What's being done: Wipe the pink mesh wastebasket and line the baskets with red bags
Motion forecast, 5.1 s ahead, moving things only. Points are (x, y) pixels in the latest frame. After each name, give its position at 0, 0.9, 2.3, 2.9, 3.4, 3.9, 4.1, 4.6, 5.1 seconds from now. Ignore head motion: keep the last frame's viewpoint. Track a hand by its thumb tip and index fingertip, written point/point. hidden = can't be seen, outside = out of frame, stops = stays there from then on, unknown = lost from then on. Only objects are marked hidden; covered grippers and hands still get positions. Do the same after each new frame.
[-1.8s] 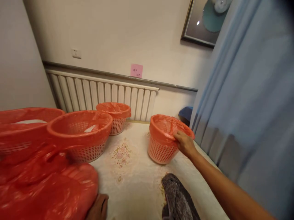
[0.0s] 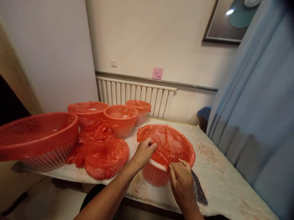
left hand: (155, 144)/(153, 148) (143, 138)/(147, 132) (150, 134)/(152, 137) (148, 135)/(150, 137) unknown
right hand: (170, 166)/(168, 172) (193, 158)/(191, 156) (186, 153)/(183, 151) (184, 154)/(183, 152) (185, 155)/(184, 152) (186, 163)/(187, 153) (190, 161)/(189, 156) (201, 128)/(199, 126) (163, 133)/(160, 127)

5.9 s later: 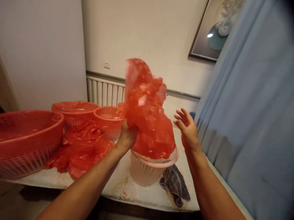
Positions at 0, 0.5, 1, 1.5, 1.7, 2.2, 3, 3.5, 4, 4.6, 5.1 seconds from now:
red plastic bag: (147, 119) (146, 132) (125, 171) (109, 190) (106, 190) (110, 187) (89, 129) (86, 136) (87, 132) (85, 136) (85, 136)
red plastic bag: (90, 158) (90, 158) (90, 158) (90, 158) (90, 158) (90, 158) (90, 158) (90, 158) (90, 158) (98, 160) (98, 161)
left hand: (140, 119)/(142, 121) (152, 130)/(152, 128) (130, 186)/(131, 147) (110, 183)/(110, 168) (107, 179)/(105, 167) (110, 188)/(115, 175) (87, 132)/(92, 128) (94, 137)/(93, 137) (90, 133)/(90, 130) (93, 173)/(100, 161) (96, 173)/(102, 168)
right hand: (176, 119)/(179, 110) (143, 141)/(144, 133) (129, 174)/(124, 177) (129, 171)/(133, 154) (122, 185)/(126, 160) (117, 185)/(116, 174) unknown

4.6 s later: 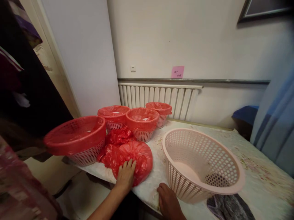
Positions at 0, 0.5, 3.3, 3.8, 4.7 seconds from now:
red plastic bag: (134, 161) (134, 162) (200, 153) (211, 154) (203, 156)
left hand: (131, 173)/(136, 161) (133, 173)/(138, 168) (159, 174)/(159, 167) (184, 153)/(196, 152) (170, 157)/(165, 127)
right hand: (163, 197)/(157, 196) (163, 196)/(158, 197) (213, 149)/(212, 150) (238, 146)/(226, 136) (253, 157)/(248, 145)

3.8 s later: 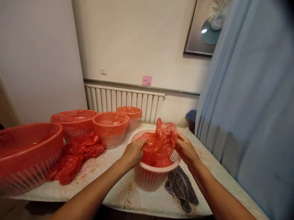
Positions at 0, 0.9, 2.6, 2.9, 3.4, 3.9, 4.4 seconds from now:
red plastic bag: (160, 145) (156, 149) hidden (153, 149) (153, 146) (156, 151) (155, 156)
left hand: (142, 149)/(150, 146) (129, 154)/(127, 129) unknown
right hand: (172, 136)/(169, 131) (185, 144)/(184, 136) unknown

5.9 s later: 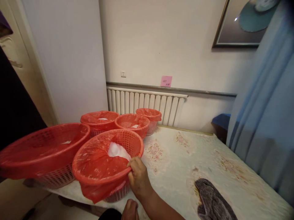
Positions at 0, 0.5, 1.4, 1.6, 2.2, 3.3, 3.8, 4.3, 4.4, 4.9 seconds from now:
right hand: (132, 171)/(126, 172) (148, 191)/(141, 182) outside outside outside (206, 175)/(204, 191) (204, 175)/(202, 190) unknown

